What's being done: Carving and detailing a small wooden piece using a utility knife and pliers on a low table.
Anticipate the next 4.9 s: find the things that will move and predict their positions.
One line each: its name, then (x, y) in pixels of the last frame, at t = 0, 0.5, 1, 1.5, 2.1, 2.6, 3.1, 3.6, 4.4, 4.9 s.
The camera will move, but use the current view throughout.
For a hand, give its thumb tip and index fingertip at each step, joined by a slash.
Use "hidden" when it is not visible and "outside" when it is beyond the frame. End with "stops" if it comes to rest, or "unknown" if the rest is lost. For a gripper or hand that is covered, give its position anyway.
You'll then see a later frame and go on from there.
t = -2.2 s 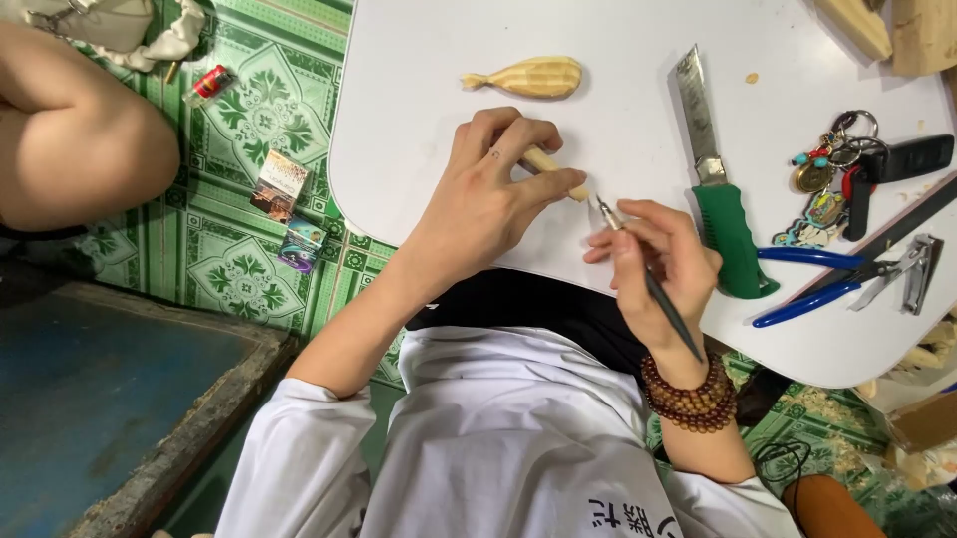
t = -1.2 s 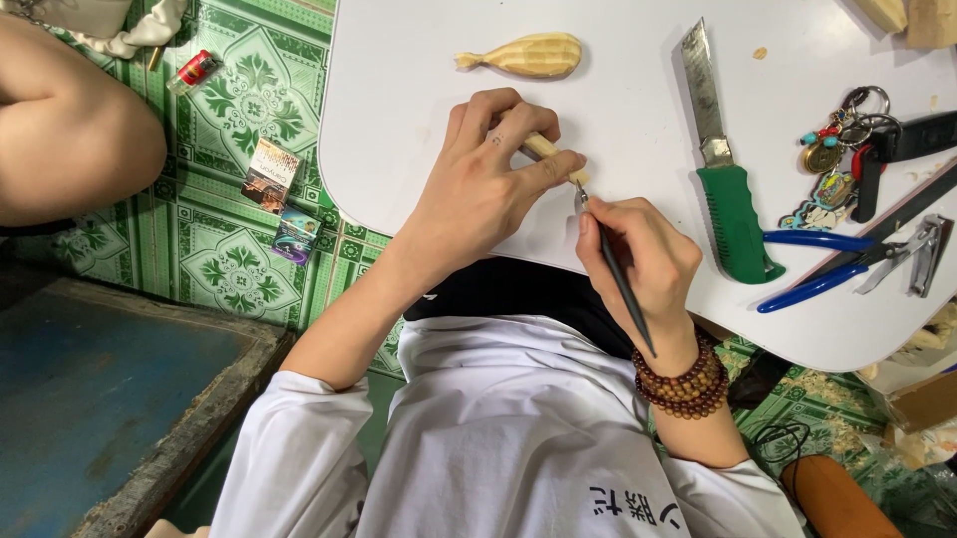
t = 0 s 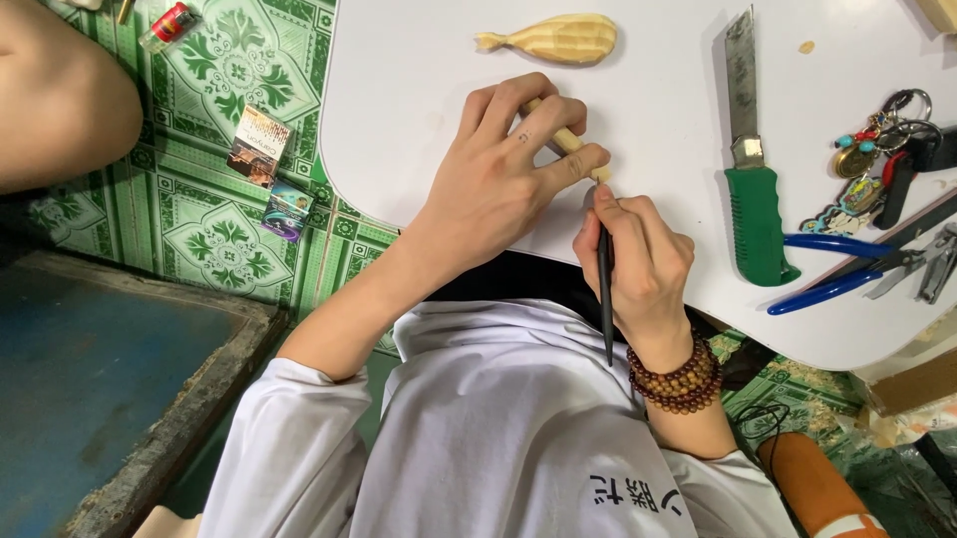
black pen-style craft knife: (604, 275) (599, 272) (614, 279) (615, 277) (607, 275) (608, 271) (655, 277) (686, 251) stops
plump carved wooden fish: (555, 39) (555, 39) (555, 39) (555, 39) (555, 39) (555, 39) (564, 19) (561, 9) stops
right hand: (597, 204)/(601, 210) (594, 204)/(601, 214) (598, 215)/(609, 207) (598, 208)/(609, 199) (594, 206)/(604, 210) (600, 204)/(604, 221) (618, 217)/(626, 200) (626, 205)/(628, 204) (611, 199)/(621, 200) (626, 200)/(625, 208)

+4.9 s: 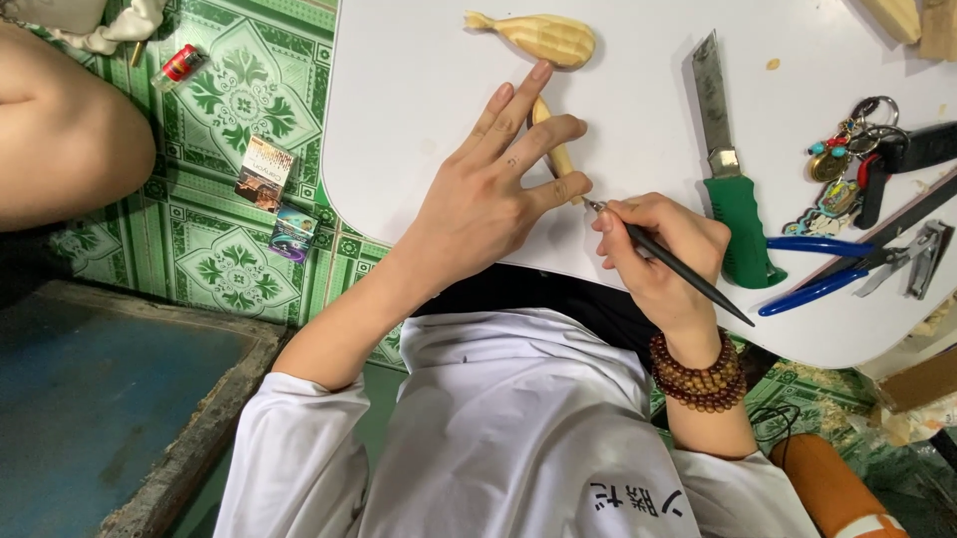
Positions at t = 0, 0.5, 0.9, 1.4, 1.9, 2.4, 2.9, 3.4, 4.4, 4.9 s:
slim small wooden carving piece: (556, 151) (548, 165) (555, 210) (601, 293) (613, 325) (591, 295) (612, 319) (622, 316) (634, 362) (648, 364)
black pen-style craft knife: (668, 260) (696, 260) (705, 273) (711, 328) (711, 358) (755, 351) (737, 375) (713, 386) (726, 382) (702, 384)
left hand: (545, 162)/(581, 183) (554, 174)/(582, 168) (563, 214)/(572, 188) (606, 302)/(616, 285) (620, 336)/(629, 317) (593, 299)/(617, 283) (626, 329)/(657, 297) (633, 331)/(665, 294) (692, 401)/(627, 358) (691, 412)/(630, 361)
right hand: (612, 211)/(611, 219) (638, 211)/(631, 202) (635, 228)/(636, 211) (643, 290)/(620, 291) (656, 323)/(627, 323) (702, 315)/(694, 303) (714, 365)/(704, 334) (683, 358)/(688, 334) (685, 381)/(689, 369) (675, 374)/(673, 373)

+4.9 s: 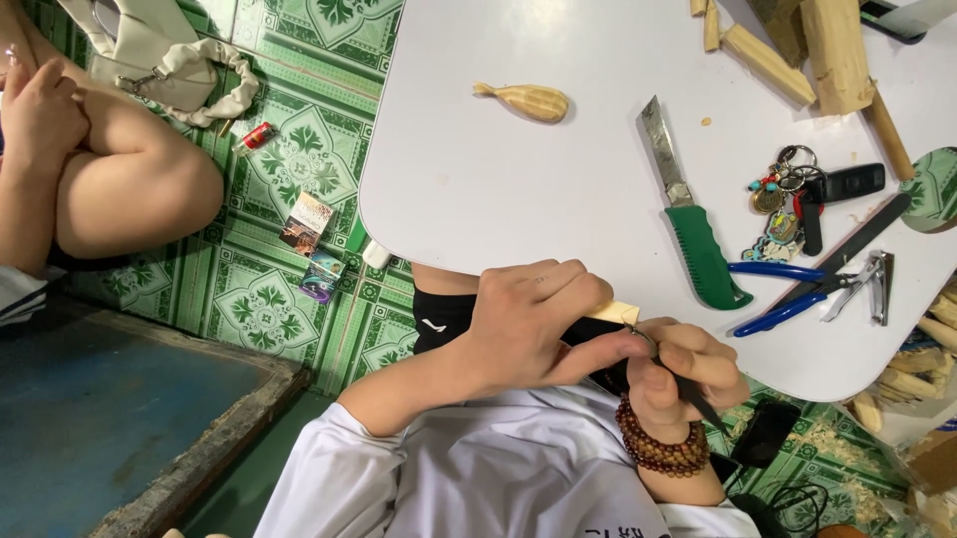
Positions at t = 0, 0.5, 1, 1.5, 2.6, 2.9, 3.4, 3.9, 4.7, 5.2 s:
slim small wooden carving piece: (607, 311) (603, 297) (611, 290) (612, 280) (614, 268) (613, 269) (608, 261) (608, 262) (602, 266) (549, 216)
black pen-style craft knife: (679, 381) (673, 379) (673, 370) (684, 374) (648, 357) (646, 356) (641, 349) (642, 352) (717, 349) (642, 283)
left hand: (641, 344)/(594, 313) (628, 317)/(604, 303) (613, 298)/(618, 291) (611, 290)/(614, 293) (615, 268)/(629, 279) (611, 270)/(629, 279) (598, 258)/(629, 276) (593, 259)/(623, 280) (615, 276)/(623, 248) (563, 224)/(562, 214)
right hand: (655, 374)/(652, 373) (652, 358)/(658, 350) (653, 343)/(660, 334) (665, 353)/(665, 337) (634, 325)/(644, 309) (635, 327)/(643, 307) (624, 309)/(630, 291) (625, 312)/(629, 291) (668, 315)/(667, 301) (607, 243)/(598, 238)

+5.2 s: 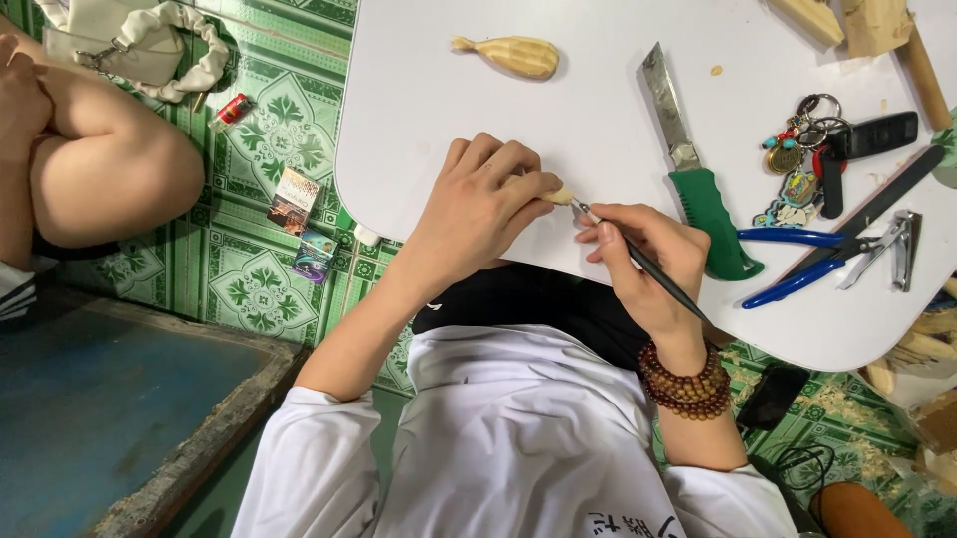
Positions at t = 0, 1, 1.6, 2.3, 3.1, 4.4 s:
slim small wooden carving piece: (538, 190) (525, 181) (524, 183) (525, 187) (513, 182) (531, 183)
black pen-style craft knife: (640, 260) (627, 258) (616, 256) (595, 267) (573, 238) (594, 293)
right hand: (602, 218)/(591, 213) (582, 220)/(582, 213) (579, 205)/(572, 227) (578, 218)/(580, 228) (565, 202)/(582, 226) (570, 231)/(584, 249)

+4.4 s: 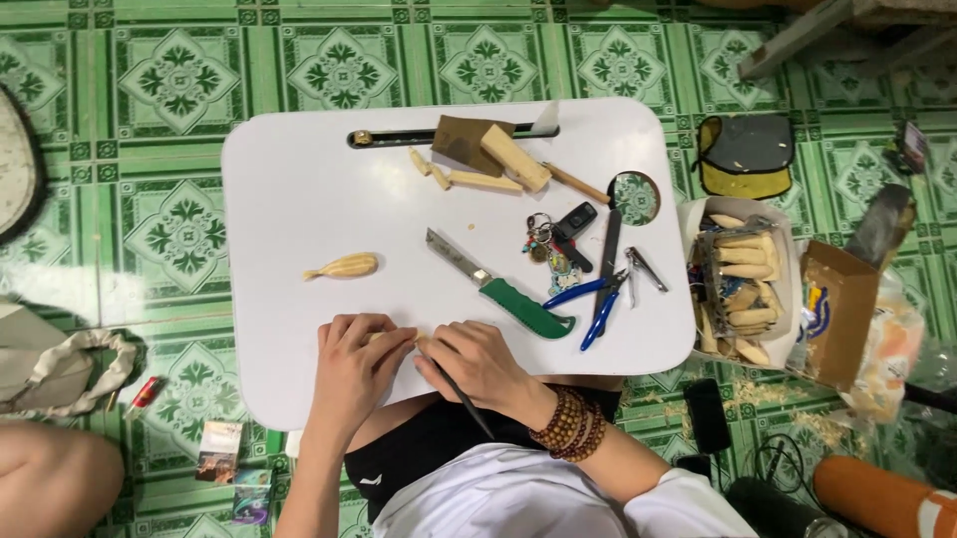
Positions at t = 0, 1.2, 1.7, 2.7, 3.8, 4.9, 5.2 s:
slim small wooden carving piece: (386, 335) (382, 336) (379, 336) (374, 338) (366, 321) stops
black pen-style craft knife: (453, 387) (452, 383) (456, 381) (450, 388) (464, 358) (446, 356) (441, 368)
left hand: (408, 342)/(410, 336) (401, 338)/(399, 334) (400, 337)/(398, 335) (397, 339)/(394, 336) (369, 334)/(389, 326) (381, 338)/(391, 332) (376, 333)/(386, 334)
right hand: (414, 353)/(433, 360) (414, 353)/(417, 350) (416, 352)/(420, 355) (413, 357)/(420, 362) (428, 344)/(423, 345) (402, 354)/(408, 352) (400, 356)/(409, 360)

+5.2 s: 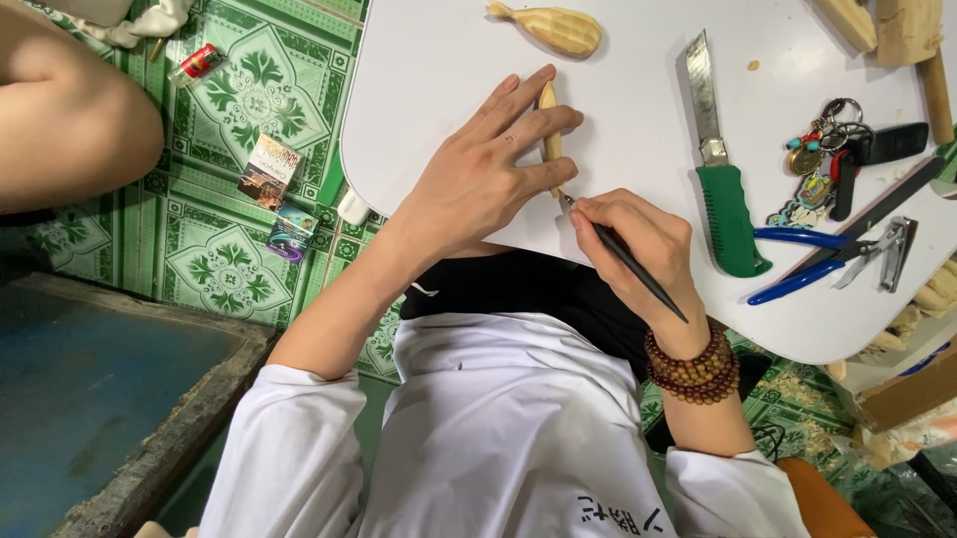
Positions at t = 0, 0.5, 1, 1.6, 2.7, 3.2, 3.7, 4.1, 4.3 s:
slim small wooden carving piece: (552, 140) (547, 134) (547, 134) (547, 133) (548, 136) (549, 134) (563, 192) (631, 246) (641, 270)
black pen-style craft knife: (624, 256) (639, 254) (630, 245) (630, 243) (627, 248) (694, 241) (721, 300) (692, 239) (684, 239)
left hand: (560, 162)/(567, 169) (549, 153)/(560, 165) (557, 162)/(566, 162) (555, 158)/(567, 161) (555, 155)/(560, 166) (550, 175)/(575, 162) (569, 197)/(588, 179) (622, 247)/(644, 234) (639, 274)/(662, 262)
right hand: (578, 211)/(583, 220) (591, 212)/(595, 223) (574, 202)/(581, 209) (574, 202)/(580, 208) (578, 205)/(586, 214) (655, 198)/(655, 197) (694, 274)/(702, 256) (696, 280)/(660, 253) (670, 275)/(658, 255)

